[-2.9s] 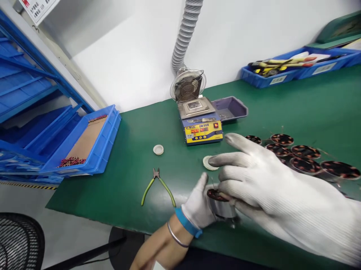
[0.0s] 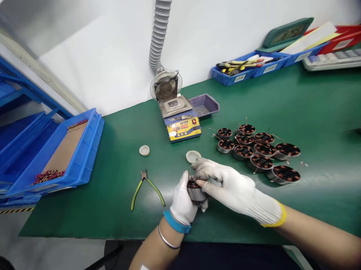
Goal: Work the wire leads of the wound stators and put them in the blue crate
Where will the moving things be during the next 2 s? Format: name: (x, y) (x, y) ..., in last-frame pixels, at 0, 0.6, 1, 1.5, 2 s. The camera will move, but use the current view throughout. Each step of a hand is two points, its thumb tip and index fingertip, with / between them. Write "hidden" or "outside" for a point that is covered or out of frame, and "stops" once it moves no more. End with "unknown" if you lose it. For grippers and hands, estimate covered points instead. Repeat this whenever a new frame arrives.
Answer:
copper-wound stator: (196, 190) (201, 192) (193, 190) (201, 184) (211, 151)
left hand: (186, 165)/(200, 185) (190, 168)/(201, 186) (174, 167)/(192, 166) (166, 165)/(188, 173) (176, 164)/(179, 176)
right hand: (197, 183)/(198, 186) (203, 180)/(207, 186) (199, 194)/(193, 182) (205, 187)/(198, 173) (214, 156)/(206, 144)

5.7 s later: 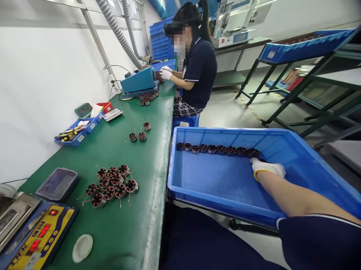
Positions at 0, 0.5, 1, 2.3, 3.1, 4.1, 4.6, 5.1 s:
copper-wound stator: (131, 187) (131, 187) (131, 187) outside outside outside outside outside

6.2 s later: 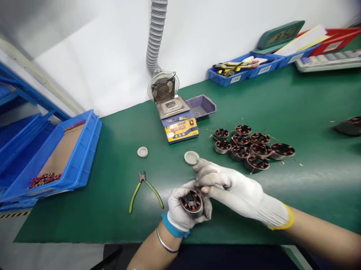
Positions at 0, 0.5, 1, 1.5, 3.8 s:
copper-wound stator: (192, 203) (206, 196) (201, 189) (205, 191) hidden
left hand: (187, 186)/(202, 194) (195, 183)/(198, 188) (177, 171)/(189, 177) (199, 187)/(203, 182) (227, 199)/(216, 180)
right hand: (201, 188)/(199, 192) (213, 186)/(213, 195) (215, 187)/(217, 198) (236, 169)/(242, 182) unknown

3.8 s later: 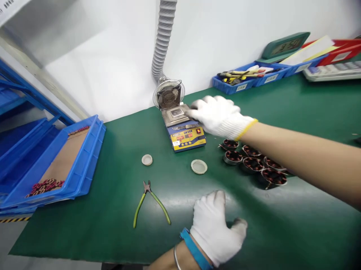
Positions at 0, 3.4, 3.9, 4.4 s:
copper-wound stator: (273, 178) (224, 215) (246, 229) (236, 223)
left hand: (242, 218)/(227, 195) (204, 182)/(218, 208) (215, 198)/(240, 224) (212, 195)/(218, 205)

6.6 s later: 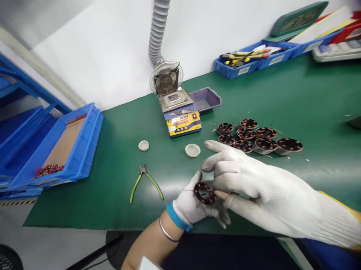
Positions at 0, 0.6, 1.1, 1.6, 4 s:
copper-wound stator: (204, 194) (188, 175) (189, 177) (194, 205) (190, 186)
left hand: (197, 168)/(212, 185) (179, 163)/(192, 167) (177, 167)/(182, 169) (174, 162)/(178, 180) (181, 165)/(199, 188)
right hand: (217, 186)/(214, 194) (205, 184)/(195, 188) (202, 171)/(201, 174) (202, 183)/(203, 191) (219, 152)/(207, 164)

